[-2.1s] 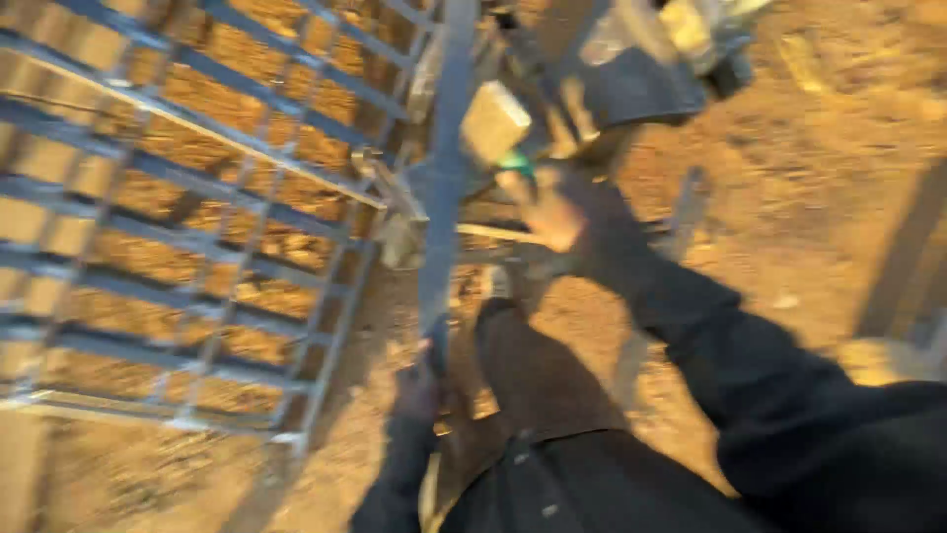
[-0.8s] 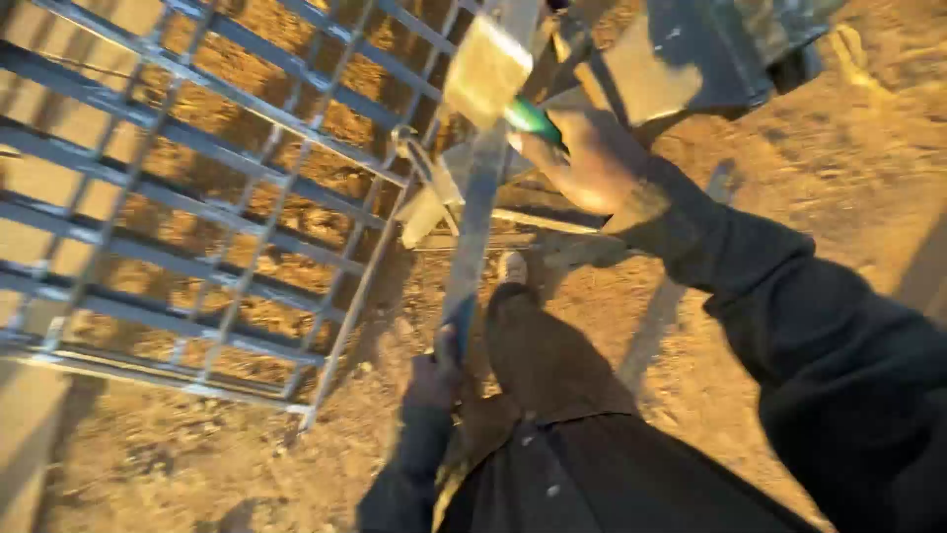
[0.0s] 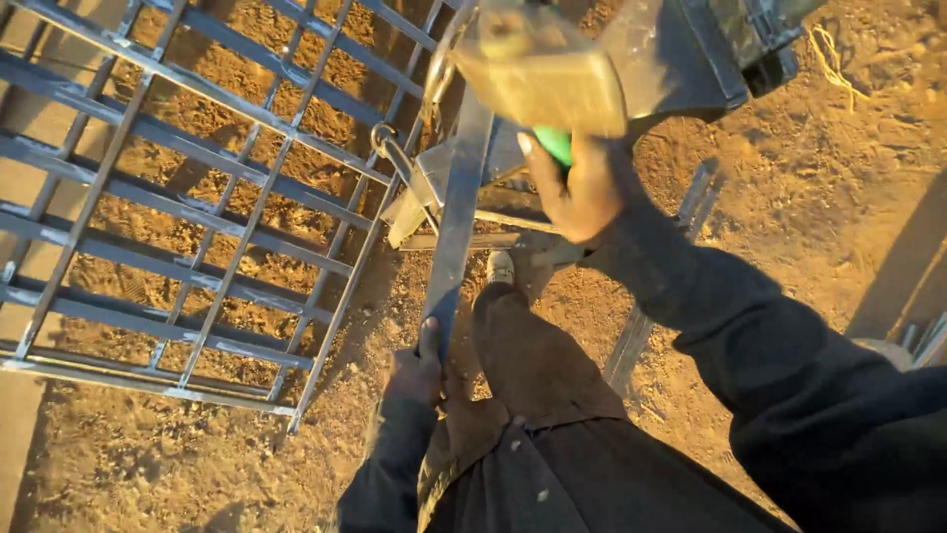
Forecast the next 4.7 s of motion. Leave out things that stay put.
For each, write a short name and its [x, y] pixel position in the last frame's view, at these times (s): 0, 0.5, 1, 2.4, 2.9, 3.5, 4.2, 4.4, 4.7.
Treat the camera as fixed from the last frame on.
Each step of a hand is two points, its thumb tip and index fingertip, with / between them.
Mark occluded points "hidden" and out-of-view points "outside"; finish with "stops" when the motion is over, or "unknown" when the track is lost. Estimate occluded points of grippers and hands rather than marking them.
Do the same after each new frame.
green-handled club hammer: [547, 104] [629, 54] [521, 62] [542, 125] [617, 23] [590, 61] [495, 130] [545, 135] [549, 151]
long flat steel bar: [454, 237] [458, 239] [459, 235] [460, 240] [453, 235] [455, 232] [458, 222] [439, 225] [465, 226]
left hand: [420, 317]/[435, 375] [444, 291]/[451, 319] [442, 277]/[446, 313] [445, 262]/[443, 286] [434, 262]/[426, 298] [442, 237]/[439, 276] [445, 247]/[448, 284] [424, 269]/[433, 292] [428, 301]/[465, 323]
right hand: [528, 153]/[537, 136] [608, 55]/[591, 101] [557, 94]/[559, 140] [552, 166]/[557, 160] [599, 46]/[578, 57] [560, 121]/[565, 116] [516, 178]/[527, 169] [542, 181]/[559, 206] [553, 184]/[560, 198]

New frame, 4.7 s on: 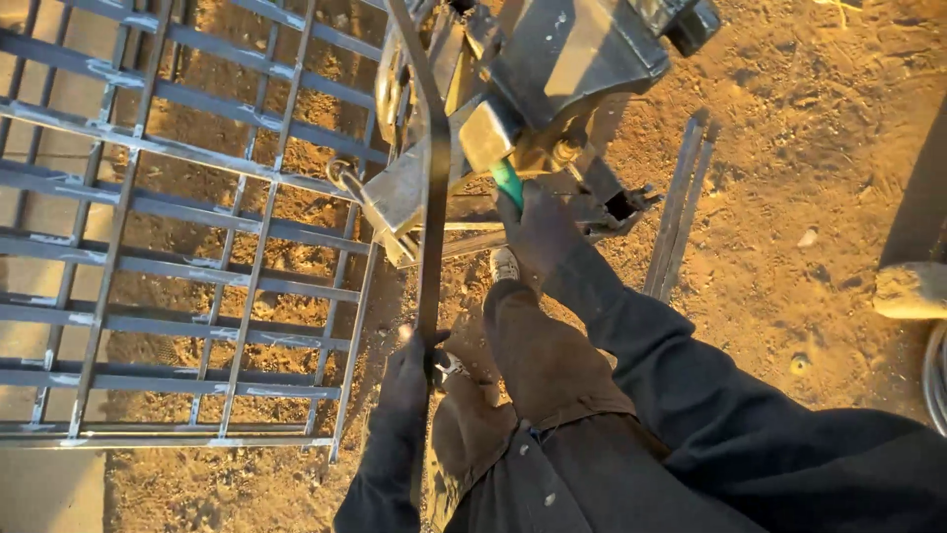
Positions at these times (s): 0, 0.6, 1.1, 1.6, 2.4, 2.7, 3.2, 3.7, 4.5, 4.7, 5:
green-handled club hammer: [497, 155] [503, 148] [436, 130] [502, 211] [450, 137] [439, 120] [419, 150] [423, 160] [431, 176] [436, 124] [480, 114]
long flat steel bar: [432, 244] [416, 269] [423, 269] [426, 276] [425, 268] stops
left hand: [408, 325]/[450, 338] [416, 361]/[438, 380] [435, 366]/[441, 377] [426, 367]/[431, 387] [431, 383]/[436, 408] [432, 393]/[431, 390] [427, 387]/[434, 412] [423, 340]/[436, 361] [426, 337]/[456, 368] [417, 341]/[439, 365] [415, 341]/[436, 371]
right hand: [507, 187]/[520, 199] [496, 174]/[503, 188] [429, 171]/[454, 137] [410, 78]/[426, 81] unknown

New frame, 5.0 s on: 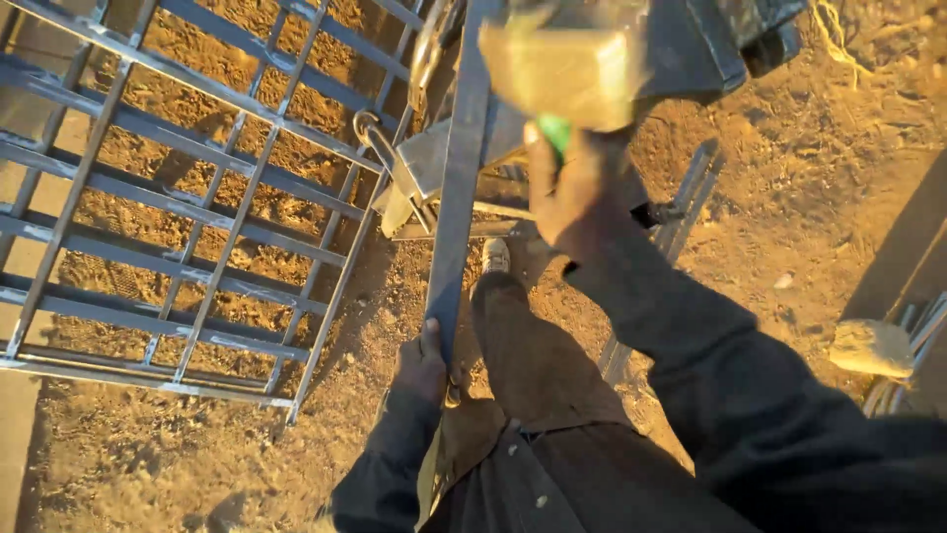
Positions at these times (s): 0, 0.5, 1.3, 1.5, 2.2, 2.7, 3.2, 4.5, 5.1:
green-handled club hammer: [556, 96] [583, 30] [496, 116] [524, 111] [545, 75] [506, 117] [538, 99] [539, 90] [509, 88]
left hand: [429, 321]/[441, 355] [423, 348]/[437, 386] [418, 367]/[431, 401] [417, 358]/[434, 404] [422, 338]/[448, 377] [431, 334]/[441, 360] [419, 348]/[418, 360] [429, 313]/[449, 348] [431, 277]/[450, 321]
right hand: [532, 137]/[536, 158] [564, 93]/[565, 100] [501, 153]/[518, 147] [522, 146]/[544, 157] [535, 91]/[535, 129] [493, 138]/[524, 175] [529, 135]/[552, 155] [544, 122]/[545, 159] [503, 128]/[513, 150]

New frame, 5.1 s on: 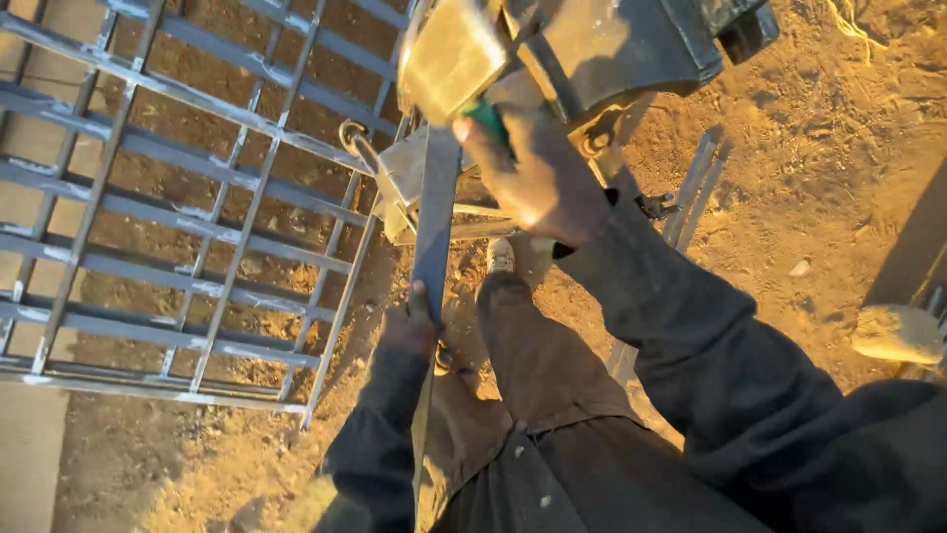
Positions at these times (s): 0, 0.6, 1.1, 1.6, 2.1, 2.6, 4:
green-handled club hammer: [468, 89] [504, 88] [553, 6] [481, 105] [481, 109] [454, 124] [486, 129]
left hand: [413, 279]/[437, 322] [407, 314]/[430, 358] [391, 418]/[403, 445] [407, 443]/[398, 410] [399, 431]/[401, 425] [410, 447]/[412, 458] [393, 393]/[411, 438]
right hand: [462, 130]/[479, 150] [483, 135]/[494, 127] [539, 48]/[517, 44] [467, 145]/[499, 167] [472, 123]/[494, 150] [460, 150]/[486, 152] [487, 158]/[490, 138]

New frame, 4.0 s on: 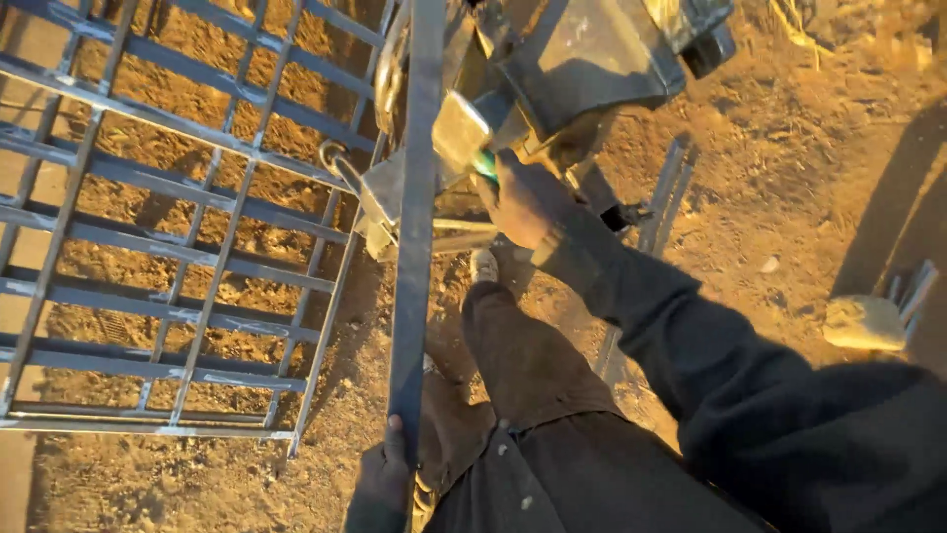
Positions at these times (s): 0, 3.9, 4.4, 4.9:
green-handled club hammer: [473, 148] [467, 117] [478, 113] [515, 95]
long flat steel bar: [413, 259] hidden hidden [428, 291]
right hand: [476, 176]/[478, 157] [466, 141]/[484, 184] [478, 143]/[482, 163] [509, 133]/[515, 141]

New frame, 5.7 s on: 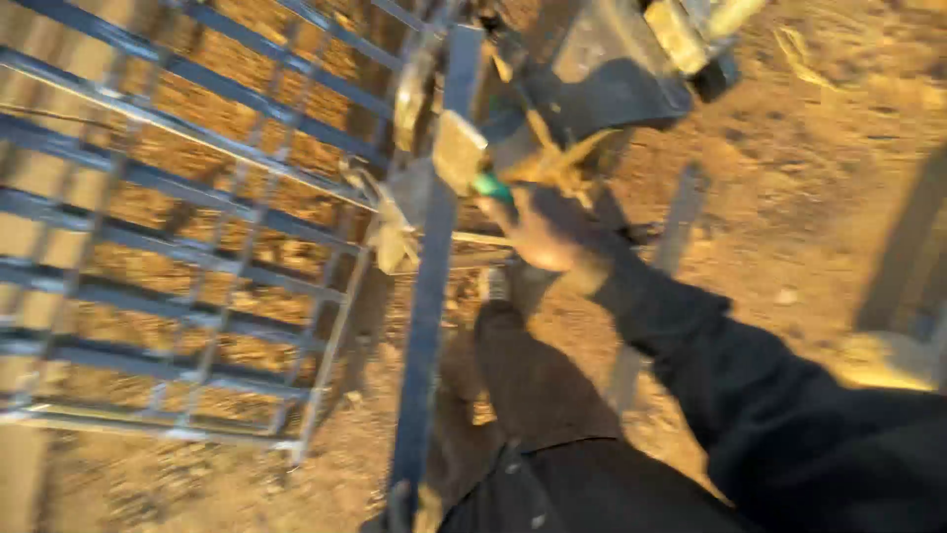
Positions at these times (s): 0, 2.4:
green-handled club hammer: [473, 169] [506, 134]
left hand: [405, 442]/[409, 496] [394, 463]/[390, 494]

